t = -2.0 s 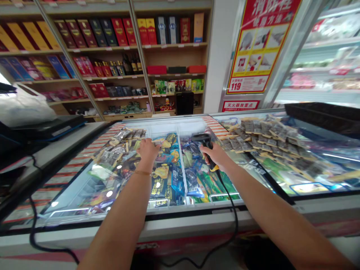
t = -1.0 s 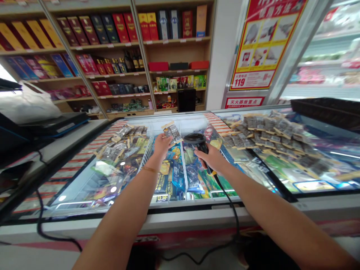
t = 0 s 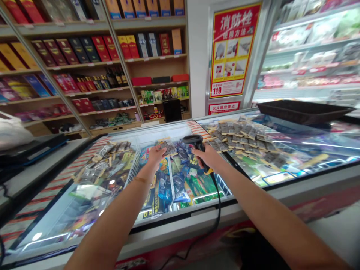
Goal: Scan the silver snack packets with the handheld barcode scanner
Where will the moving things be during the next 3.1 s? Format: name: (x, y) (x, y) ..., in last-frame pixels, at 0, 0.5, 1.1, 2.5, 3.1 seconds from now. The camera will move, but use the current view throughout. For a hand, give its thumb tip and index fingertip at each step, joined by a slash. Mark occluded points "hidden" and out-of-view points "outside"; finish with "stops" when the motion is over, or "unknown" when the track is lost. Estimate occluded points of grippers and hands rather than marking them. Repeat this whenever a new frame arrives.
black handheld barcode scanner: (197, 146) (249, 137) (209, 141) (185, 151) (186, 151)
silver snack packet: (168, 150) (217, 131) hidden hidden hidden
silver snack packet: hidden hidden hidden (159, 156) (160, 148)
left hand: (168, 148)/(163, 147) (218, 138)/(215, 135) (175, 144)/(171, 141) (169, 161)/(162, 153) (158, 147)/(157, 149)
right hand: (190, 151)/(195, 151) (239, 141)/(243, 141) (201, 145)/(206, 145) (178, 156)/(183, 155) (178, 156)/(183, 155)

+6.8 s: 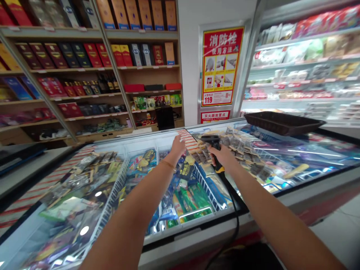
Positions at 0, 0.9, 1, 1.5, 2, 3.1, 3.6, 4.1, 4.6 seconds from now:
black handheld barcode scanner: (215, 146) (176, 162) (177, 163) (184, 159) (180, 162) (172, 168) (172, 169) (200, 149) (242, 139)
silver snack packet: hidden hidden hidden (156, 170) (153, 171) (147, 156) (147, 156) (169, 147) (213, 132)
right hand: (206, 148)/(211, 149) (170, 169)/(176, 168) (170, 169)/(176, 167) (176, 162)/(180, 162) (173, 166)/(177, 165) (165, 177)/(170, 174) (165, 178)/(170, 175) (191, 153)/(197, 153) (233, 141)/(238, 142)

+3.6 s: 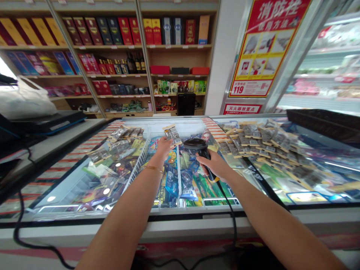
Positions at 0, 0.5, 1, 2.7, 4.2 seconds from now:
black handheld barcode scanner: (202, 151) (237, 135) (293, 132) (207, 145) (207, 143)
silver snack packet: (173, 136) (197, 130) (249, 121) hidden hidden
silver snack packet: hidden hidden hidden (178, 144) (176, 137)
left hand: (175, 139)/(171, 138) (195, 131)/(191, 132) (253, 119)/(247, 116) (180, 150)/(176, 142) (178, 139)/(177, 137)
right hand: (195, 158)/(199, 157) (226, 138)/(232, 139) (278, 133)/(285, 135) (199, 149)/(203, 149) (199, 148)/(203, 148)

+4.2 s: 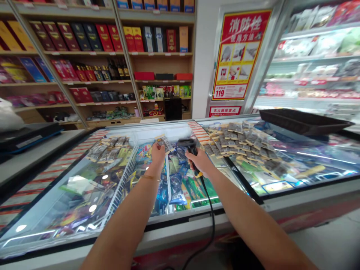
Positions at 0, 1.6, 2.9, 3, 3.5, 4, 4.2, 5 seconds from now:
black handheld barcode scanner: (191, 149) (192, 143) (187, 153) stops
left hand: (165, 146)/(164, 145) (128, 152)/(120, 149) unknown
right hand: (184, 154)/(188, 154) (183, 146)/(188, 147) (180, 159)/(185, 158) stops

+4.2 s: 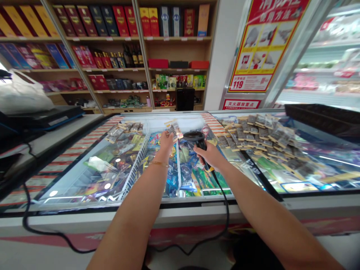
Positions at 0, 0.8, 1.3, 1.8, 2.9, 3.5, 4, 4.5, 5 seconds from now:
black handheld barcode scanner: (200, 142) (200, 140) (202, 141) (232, 126) (262, 120) (219, 133) (217, 135) (210, 139) (206, 141)
silver snack packet: (174, 130) (173, 130) (173, 130) (191, 123) hidden hidden hidden hidden hidden
left hand: (174, 133)/(172, 132) (172, 133)/(171, 132) (173, 133)/(172, 132) (192, 125)/(189, 126) (202, 121)/(201, 117) (125, 132)/(121, 131) (135, 139)/(126, 139) (177, 132)/(177, 130) (179, 135)/(178, 132)
right hand: (193, 148)/(196, 148) (194, 146)/(197, 146) (194, 146)/(198, 146) (223, 129)/(227, 131) (250, 120)/(258, 122) (211, 136)/(216, 137) (209, 139)/(214, 140) (203, 144)/(207, 143) (199, 146)/(203, 147)

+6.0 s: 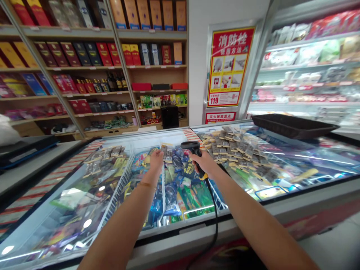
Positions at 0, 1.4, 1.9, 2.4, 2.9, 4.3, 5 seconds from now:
black handheld barcode scanner: (195, 151) (212, 141) (191, 156) (191, 157) (190, 158) (201, 150) (263, 135)
silver snack packet: hidden hidden hidden (115, 168) (162, 150) (172, 149) (226, 128)
left hand: (165, 151)/(164, 149) (170, 144)/(166, 142) (97, 167)/(87, 167) (123, 165)/(114, 165) (162, 151)/(160, 150) (170, 149)/(166, 146) (230, 125)/(225, 121)
right hand: (188, 155)/(193, 156) (204, 144)/(209, 145) (184, 161)/(189, 161) (186, 163)/(190, 162) (183, 165)/(187, 165) (195, 155)/(199, 156) (252, 136)/(259, 138)

